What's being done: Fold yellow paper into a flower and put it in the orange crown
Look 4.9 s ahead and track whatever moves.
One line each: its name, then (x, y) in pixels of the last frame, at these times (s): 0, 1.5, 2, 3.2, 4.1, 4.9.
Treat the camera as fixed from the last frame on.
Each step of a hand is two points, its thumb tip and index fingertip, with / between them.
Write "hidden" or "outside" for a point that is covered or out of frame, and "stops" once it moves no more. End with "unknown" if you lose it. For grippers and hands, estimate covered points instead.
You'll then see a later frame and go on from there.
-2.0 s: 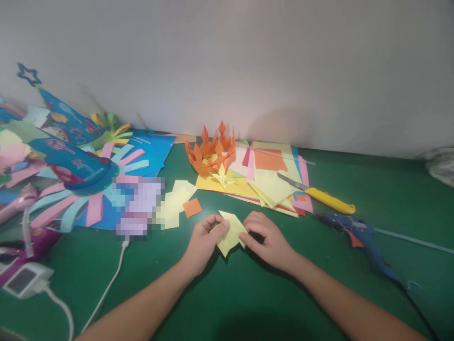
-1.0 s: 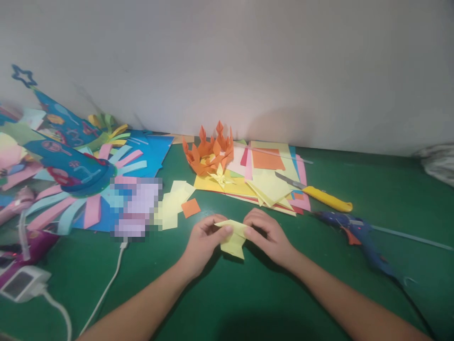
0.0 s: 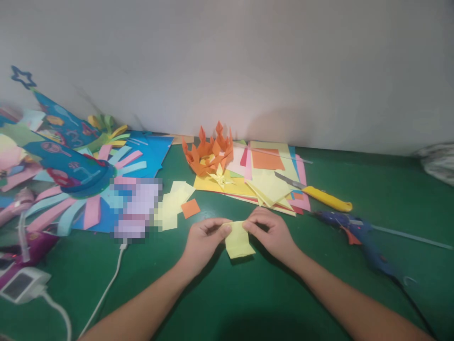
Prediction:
folded pale yellow paper: (238, 240) (237, 240) (241, 248) (236, 232) stops
left hand: (232, 226)/(233, 225) (232, 231)/(231, 224) (236, 236)/(241, 236) (229, 228)/(229, 223) (229, 225)/(228, 220) (231, 229)/(232, 227)
right hand: (243, 222)/(247, 234) (243, 229)/(247, 223) (243, 229)/(246, 225) (244, 234)/(243, 226) (244, 234)/(238, 233) (240, 229)/(240, 229)

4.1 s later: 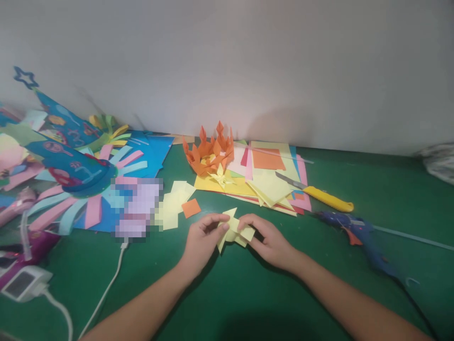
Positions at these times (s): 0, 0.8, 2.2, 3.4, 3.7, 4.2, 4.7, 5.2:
folded pale yellow paper: (235, 230) (234, 233) (234, 235) (236, 240) (236, 240) (235, 238) stops
left hand: (230, 225)/(228, 220) (231, 229)/(233, 227) (231, 229)/(235, 230) (232, 232)/(230, 223) (233, 233)/(231, 224) (233, 232)/(228, 221) (233, 234)/(230, 224) (233, 234)/(227, 221)
right hand: (245, 234)/(238, 233) (240, 228)/(240, 229) (240, 227)/(241, 230) (241, 229)/(242, 235) (241, 230)/(243, 236) (243, 235)/(241, 226) (247, 236)/(250, 224) (244, 233)/(247, 219)

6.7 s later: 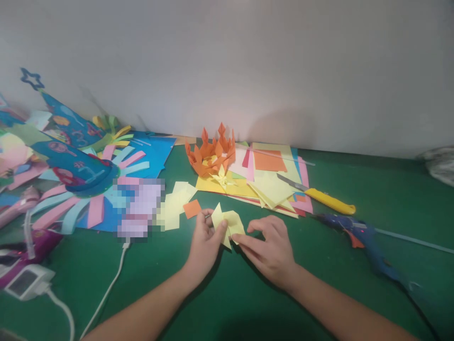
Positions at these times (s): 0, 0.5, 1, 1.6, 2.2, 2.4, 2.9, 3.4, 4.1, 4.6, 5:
folded pale yellow paper: (228, 225) (228, 224) (228, 224) (230, 228) (239, 234) (238, 235) (229, 226) (227, 223) (233, 230) (236, 233) (229, 226)
left hand: (228, 219)/(216, 215) (230, 221)/(219, 216) (233, 225)/(221, 218) (234, 226)/(219, 220) (239, 236)/(228, 226) (238, 236)/(226, 226) (231, 226)/(219, 218) (231, 225)/(215, 217) (236, 228)/(234, 224) (243, 235)/(241, 230) (233, 225)/(230, 219)
right hand: (242, 237)/(235, 237) (241, 238)/(235, 240) (242, 238)/(234, 240) (242, 249)/(245, 227) (245, 238)/(244, 221) (244, 236)/(245, 221) (240, 241)/(241, 216) (241, 229)/(238, 219) (238, 230)/(243, 235) (239, 228)/(253, 238) (244, 228)/(247, 243)

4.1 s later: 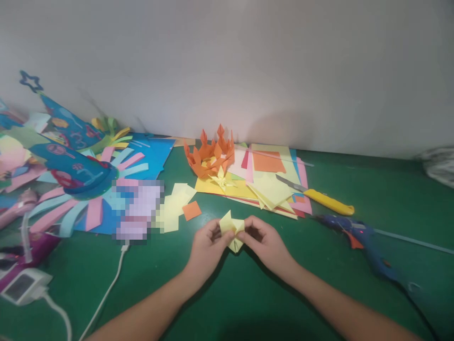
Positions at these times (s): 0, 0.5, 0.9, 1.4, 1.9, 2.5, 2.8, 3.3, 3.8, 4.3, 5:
folded pale yellow paper: (232, 231) (235, 235) (228, 227) (227, 231) (229, 232) (229, 241) (228, 241) (230, 241) (233, 244) (236, 229) (234, 234)
left hand: (235, 230)/(233, 226) (243, 237)/(240, 232) (232, 227)/(230, 221) (231, 228)/(228, 223) (233, 230)/(231, 226) (235, 232)/(230, 238) (233, 231)/(229, 236) (238, 235)/(232, 235) (231, 227)/(229, 229) (223, 225)/(227, 227) (217, 243)/(225, 250)
right hand: (237, 232)/(242, 236) (238, 229)/(252, 239) (243, 229)/(247, 245) (238, 234)/(252, 250) (244, 234)/(252, 251) (239, 237)/(254, 256) (239, 238)/(253, 260) (233, 243)/(249, 253) (237, 241)/(253, 258) (249, 225)/(239, 227) (252, 236)/(246, 245)

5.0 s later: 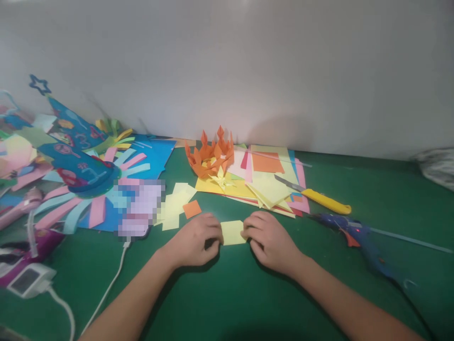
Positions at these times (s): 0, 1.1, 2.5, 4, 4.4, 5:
left hand: (216, 241)/(224, 247) (215, 233)/(229, 235) (229, 242)/(227, 246) (223, 233)/(225, 240) (222, 231)/(225, 238) (224, 231)/(230, 238)
right hand: (250, 234)/(244, 242) (243, 231)/(242, 222) (242, 230)/(238, 232) (239, 228)/(242, 234) stops

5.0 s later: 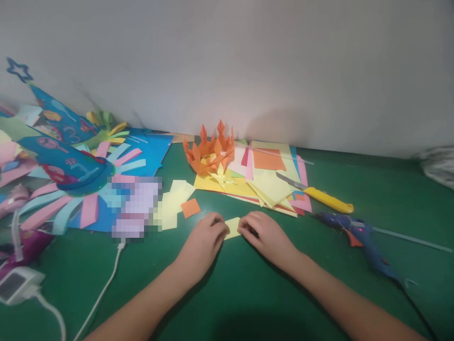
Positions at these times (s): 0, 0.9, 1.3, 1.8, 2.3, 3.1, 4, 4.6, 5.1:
left hand: (224, 231)/(230, 238) (220, 241)/(226, 251) (221, 242)/(227, 248) (223, 238)/(226, 236) (226, 238)/(231, 243) (223, 235)/(225, 244) (231, 235)/(230, 236) (230, 232)/(233, 239) (230, 232)/(229, 238)
right hand: (240, 227)/(242, 233) (243, 225)/(243, 231) (244, 225)/(242, 230) (244, 225)/(242, 231) (244, 225)/(243, 231) (253, 226)/(245, 234) (244, 226)/(244, 231) stops

